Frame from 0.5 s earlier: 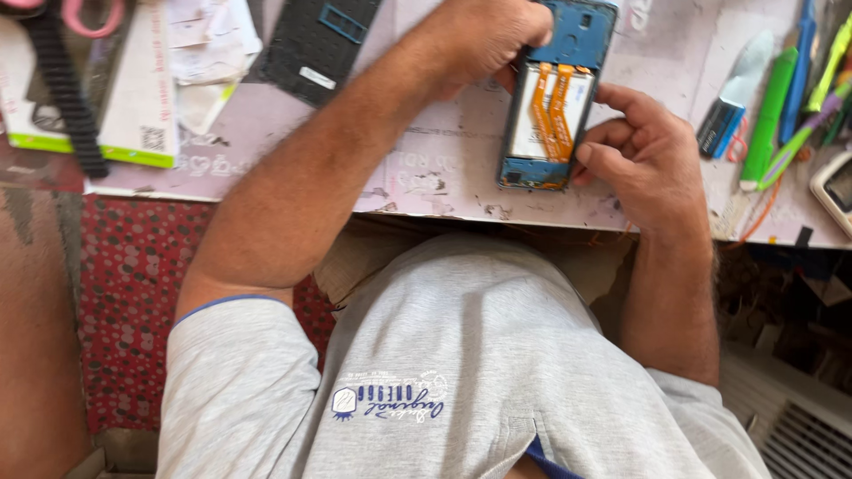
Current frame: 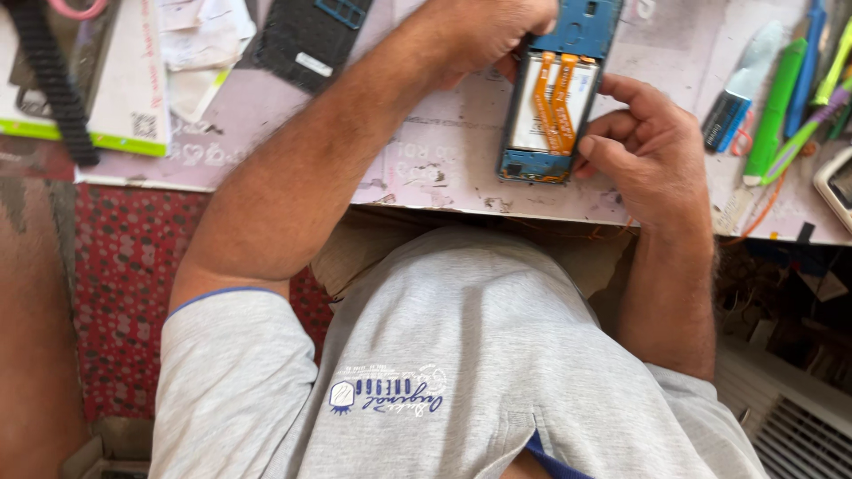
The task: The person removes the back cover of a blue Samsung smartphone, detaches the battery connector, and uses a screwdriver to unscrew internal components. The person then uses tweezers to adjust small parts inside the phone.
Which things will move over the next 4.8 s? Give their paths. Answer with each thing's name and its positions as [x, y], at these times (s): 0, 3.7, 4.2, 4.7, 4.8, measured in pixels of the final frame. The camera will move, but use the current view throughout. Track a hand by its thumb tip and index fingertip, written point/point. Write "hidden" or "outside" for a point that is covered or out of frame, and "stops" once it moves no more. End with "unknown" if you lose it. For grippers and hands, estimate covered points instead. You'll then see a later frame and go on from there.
blue smartphone without back cover: [560, 82] [546, 96] [547, 94] [559, 90] [570, 83]
left hand: [552, 22]/[550, 42] [530, 29]/[528, 44] unknown
right hand: [586, 141]/[593, 79] [580, 146]/[582, 87] [580, 143]/[582, 86] [568, 146]/[595, 57] [567, 138]/[616, 34]

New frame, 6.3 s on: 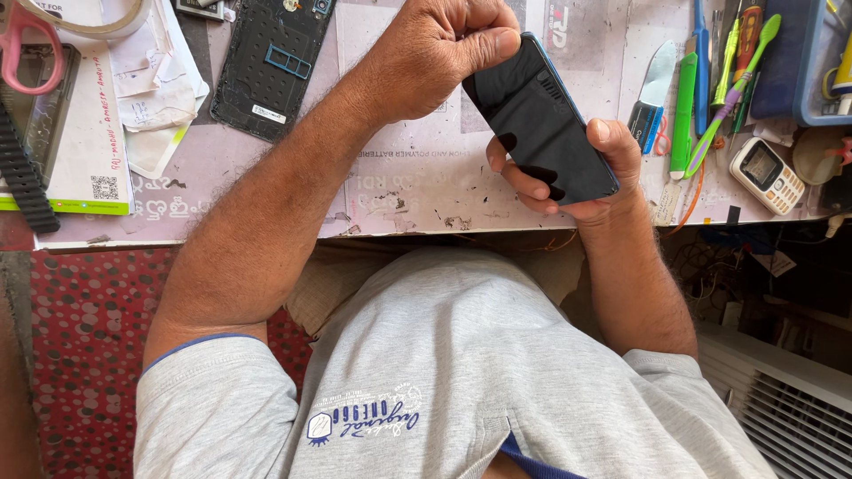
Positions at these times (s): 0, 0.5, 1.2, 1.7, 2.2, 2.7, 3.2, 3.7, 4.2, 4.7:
blue smartphone without back cover: [541, 118] [537, 122] [534, 131] [517, 115] [516, 120] [530, 115] [530, 120] [533, 131] [525, 136] [523, 146]
left hand: [517, 43]/[516, 59] [517, 46]/[516, 60] [506, 28]/[504, 55] [501, 70]/[504, 56] [503, 68]/[506, 58] [516, 71]/[524, 53] [507, 76]/[517, 50] [498, 84]/[506, 56] [498, 103]/[503, 53] [495, 98]/[501, 59]
right hand: [607, 118]/[502, 112] [603, 134]/[505, 114] [561, 163]/[516, 75] [534, 138]/[523, 73] [536, 143]/[525, 89] [588, 133]/[503, 99] [587, 135]/[502, 111] [592, 143]/[503, 121] [587, 149]/[485, 113] [576, 140]/[488, 122]

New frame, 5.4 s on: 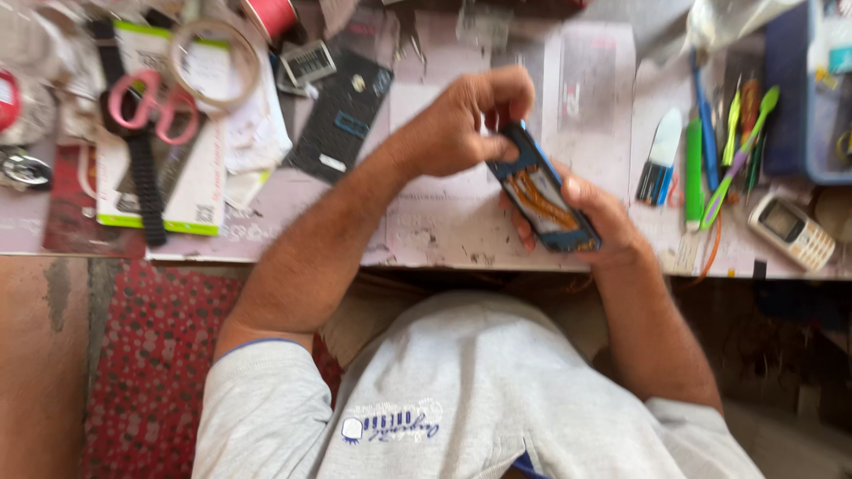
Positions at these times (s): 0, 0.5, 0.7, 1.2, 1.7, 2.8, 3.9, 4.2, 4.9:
left hand: [515, 152]/[513, 125] [512, 154]/[511, 133] [514, 153]/[510, 135] [522, 152]/[513, 138] [522, 158]/[520, 135] [519, 167]/[511, 140] [525, 173]/[504, 143] [527, 164]/[521, 142] [542, 230]/[556, 189]
right hand: [577, 184]/[509, 165] [573, 186]/[509, 165] [571, 193]/[512, 161] [561, 209]/[517, 150] [556, 211]/[525, 145] [558, 202]/[518, 149] [561, 205]/[516, 152] [562, 202]/[519, 148] [564, 173]/[532, 150]

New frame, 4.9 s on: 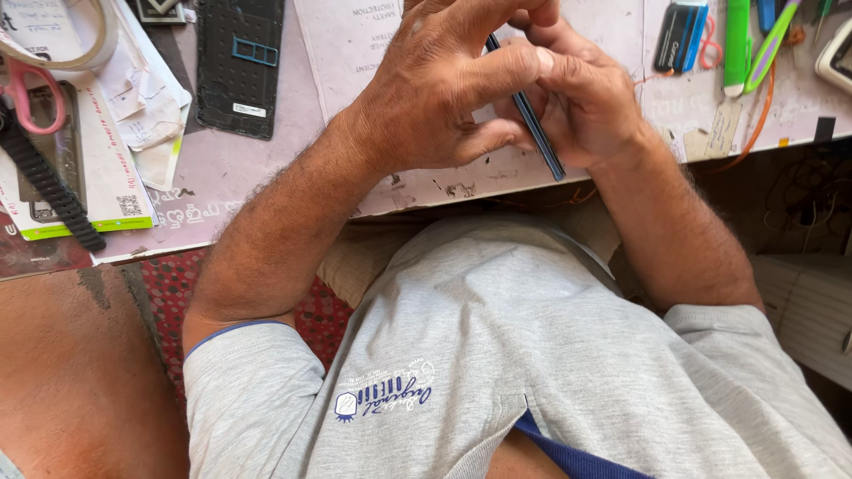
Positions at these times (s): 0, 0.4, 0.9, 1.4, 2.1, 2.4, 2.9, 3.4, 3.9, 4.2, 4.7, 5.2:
blue smartphone without back cover: [519, 96] [530, 97] [518, 56] [514, 48] [514, 46] [514, 41] [496, 20] [517, 69] [507, 71] [504, 72] [498, 65] [495, 66]
left hand: [526, 146]/[533, 88] [547, 190]/[545, 156] [578, 180]/[574, 163] [568, 166]/[573, 165] [575, 176]/[568, 172] [565, 179]/[562, 171] [554, 165]/[541, 152] [524, 141]/[521, 137] [525, 141]/[523, 136] [522, 137]/[531, 124] [520, 127]/[523, 126] [542, 167]/[524, 145]
right hand: [550, 56]/[504, 27] [567, 47]/[524, 69] [551, 56]/outside [559, 32]/outside [538, 24]/outside [535, 33]/outside [505, 15]/outside [509, 20]/[501, 55] [498, 24]/[488, 55] [500, 17]/[492, 51] [501, 27]/[483, 58] [510, 35]/[475, 67]

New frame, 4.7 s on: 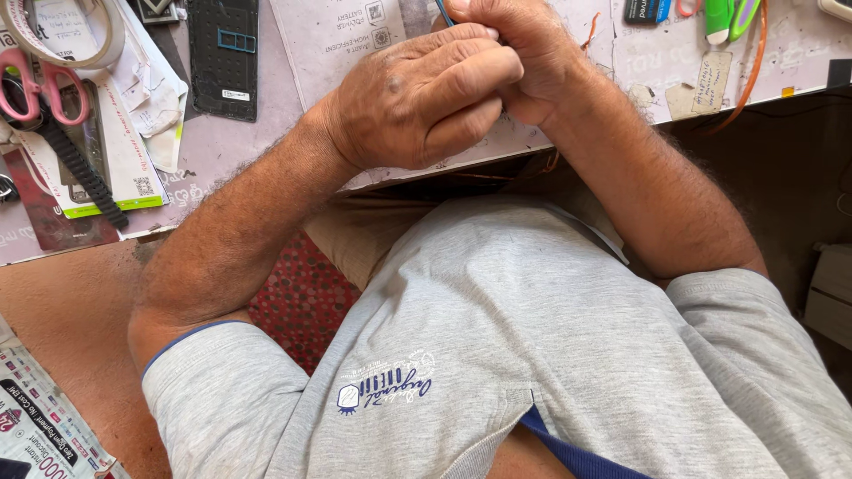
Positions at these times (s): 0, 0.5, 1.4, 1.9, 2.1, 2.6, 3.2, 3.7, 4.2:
blue smartphone without back cover: [459, 37] [456, 39] [453, 49] [464, 50] [464, 48] [464, 54] [474, 44] [480, 8] [473, 25]
left hand: [483, 101]/[483, 99] [508, 142]/[481, 119] [503, 130]/[534, 103] [506, 131]/[542, 96] [510, 125]/[535, 101] [509, 125]/[524, 110] [509, 124]/[520, 108] [479, 30]/outside outside
right hand: outside/[453, 33] [480, 4]/[447, 43] [452, 3]/[441, 50] [463, 7]/[456, 49] [458, 7]/[459, 45] [449, 15]/[457, 41] [477, 0]/[471, 31] [500, 17]/outside [476, 44]/outside

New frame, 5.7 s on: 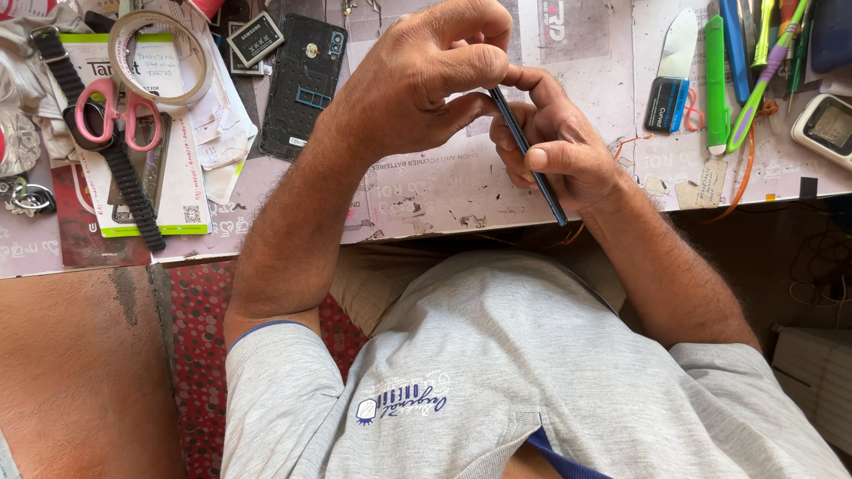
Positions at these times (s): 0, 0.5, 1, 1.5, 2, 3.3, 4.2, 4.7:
blue smartphone without back cover: [519, 138] [527, 134] [526, 134] [526, 143] [526, 146] [527, 150] stops
left hand: [496, 99]/[493, 84] [517, 91]/[514, 80] [507, 82]/[522, 97] [517, 98]/[500, 91] [516, 121]/[495, 94] [520, 134]/[479, 88] [520, 138]/[477, 89] [519, 142]/[477, 90]
right hand: [534, 154]/[495, 76] [542, 139]/[500, 70] [539, 142]/[503, 65] [528, 158]/[504, 65] [535, 167]/[494, 78] [549, 165]/[490, 93] [558, 165]/[488, 104] [564, 165]/[487, 103]

